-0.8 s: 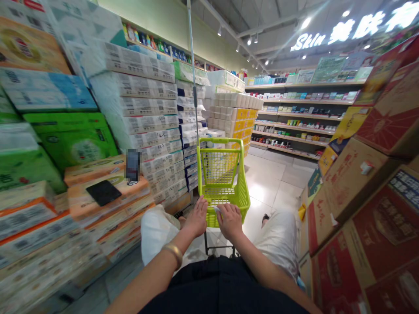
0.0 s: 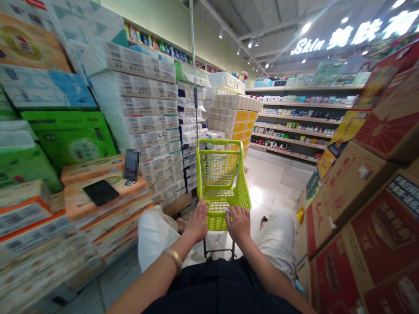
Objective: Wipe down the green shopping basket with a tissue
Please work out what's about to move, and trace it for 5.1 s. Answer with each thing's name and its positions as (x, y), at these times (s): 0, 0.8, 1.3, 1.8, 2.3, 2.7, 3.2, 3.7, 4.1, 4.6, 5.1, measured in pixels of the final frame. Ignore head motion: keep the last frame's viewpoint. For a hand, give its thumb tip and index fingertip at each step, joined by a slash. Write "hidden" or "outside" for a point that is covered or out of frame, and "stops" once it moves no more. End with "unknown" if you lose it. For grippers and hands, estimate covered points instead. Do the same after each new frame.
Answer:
white tissue: (228, 212) (218, 213) (230, 210) (233, 211) (227, 213) (224, 214) (236, 210) (236, 213) (217, 214) (213, 213) (233, 211)
right hand: (228, 212)/(227, 210) (218, 214)/(217, 212) (230, 212)/(229, 210) (234, 212)/(232, 210) (228, 214)/(226, 212) (225, 214)/(223, 213) (237, 212)/(234, 210) (237, 214)/(234, 211) (219, 217)/(216, 213) (215, 217)/(212, 214) (234, 212)/(233, 212)

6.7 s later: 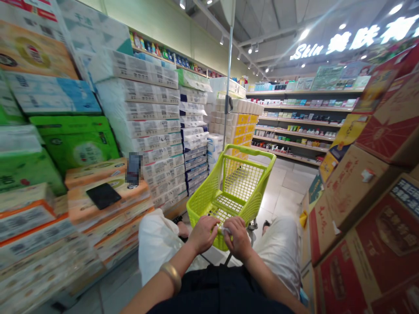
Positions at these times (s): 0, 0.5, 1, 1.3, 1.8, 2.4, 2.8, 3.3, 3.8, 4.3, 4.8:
green shopping basket cart: (230, 196) (229, 197) (228, 197) (228, 197) (226, 196) (223, 195) stops
white tissue: (226, 231) (222, 234) (221, 234) (234, 215) (233, 213) (229, 211) (224, 215) (220, 221) stops
left hand: (217, 227)/(222, 226) (220, 237)/(218, 232) (218, 238)/(215, 232) (217, 240)/(216, 231) (216, 240)/(215, 231) (213, 234)/(211, 229) (211, 232)/(209, 228) (210, 228)/(209, 226) (211, 226)/(210, 224) stops
right hand: (226, 230)/(222, 230) (225, 233)/(220, 232) (223, 234)/(218, 232) (234, 216)/(230, 214) (235, 214)/(230, 212) (230, 214)/(225, 212) (225, 218)/(221, 215) (221, 221)/(218, 221) (220, 224)/(215, 222) (220, 221)/(216, 219) (220, 221)/(215, 219)

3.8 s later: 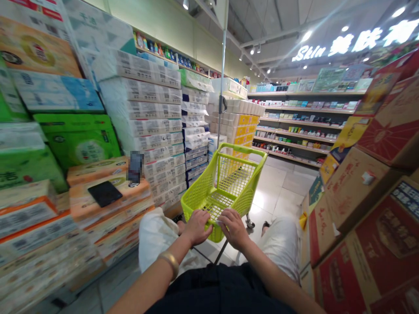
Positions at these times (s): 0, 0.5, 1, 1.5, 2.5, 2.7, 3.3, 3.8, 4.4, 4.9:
white tissue: (219, 221) (220, 219) (219, 220) (223, 214) (225, 210) (215, 223) stops
right hand: (220, 224)/(216, 222) (221, 220)/(216, 218) (220, 221)/(215, 218) (224, 216)/(220, 214) (225, 211)/(222, 210) (216, 225)/(212, 223) (220, 224)/(215, 220) (216, 224)/(211, 222) (217, 226)/(211, 224) (216, 223)/(212, 223)

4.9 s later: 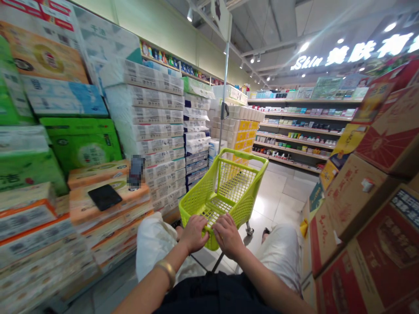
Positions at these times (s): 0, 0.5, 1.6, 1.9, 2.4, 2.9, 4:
white tissue: (215, 227) (213, 228) (211, 227) (225, 209) (218, 219) (212, 225) (211, 225)
right hand: (216, 229)/(212, 229) (214, 227)/(211, 228) (212, 227)/(209, 227) (224, 211)/(221, 214) (217, 223)/(214, 223) (213, 228)/(209, 225) (213, 229)/(208, 226)

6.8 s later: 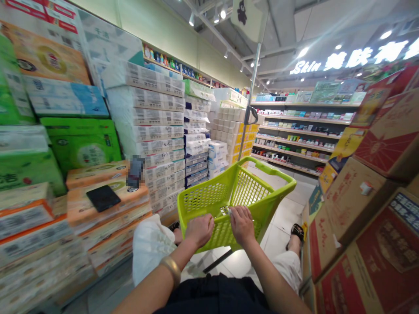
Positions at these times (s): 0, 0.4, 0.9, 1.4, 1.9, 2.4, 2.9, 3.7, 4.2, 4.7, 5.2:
white tissue: (229, 210) (213, 218) (222, 213) (225, 211) (230, 211) (231, 209) (235, 207) (212, 219) (213, 218) (215, 218) (221, 215)
left hand: (212, 219)/(212, 221) (212, 229)/(211, 225) (211, 231)/(210, 228) (212, 231)/(211, 228) stops
right hand: (232, 214)/(227, 208) (215, 223)/(210, 217) (223, 218)/(218, 214) (226, 215)/(222, 211) (230, 214)/(226, 210) (232, 214)/(227, 208) (237, 211)/(233, 205) (215, 225)/(210, 217) (215, 226)/(209, 218) (218, 223)/(212, 217) (223, 219)/(218, 214)

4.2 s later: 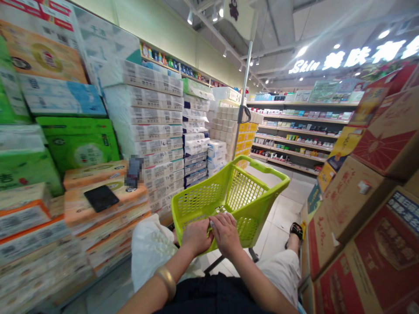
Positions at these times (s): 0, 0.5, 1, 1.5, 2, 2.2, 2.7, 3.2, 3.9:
white tissue: (211, 218) (214, 218) (220, 214) (226, 211) (230, 209) (215, 217) (214, 217) (229, 207) (219, 209)
left hand: (211, 232)/(211, 227) (212, 233)/(211, 228) (212, 233)/(211, 229) (213, 233)/(212, 228) (212, 233)/(212, 230) (211, 234)/(212, 228) (212, 233)/(212, 228) (210, 229)/(209, 225) (208, 221)/(207, 221)
right hand: (214, 225)/(208, 217) (217, 222)/(211, 216) (222, 218)/(217, 213) (228, 214)/(223, 211) (232, 212)/(227, 209) (217, 222)/(212, 217) (216, 222)/(211, 217) (231, 209)/(227, 207) (221, 212)/(217, 208)

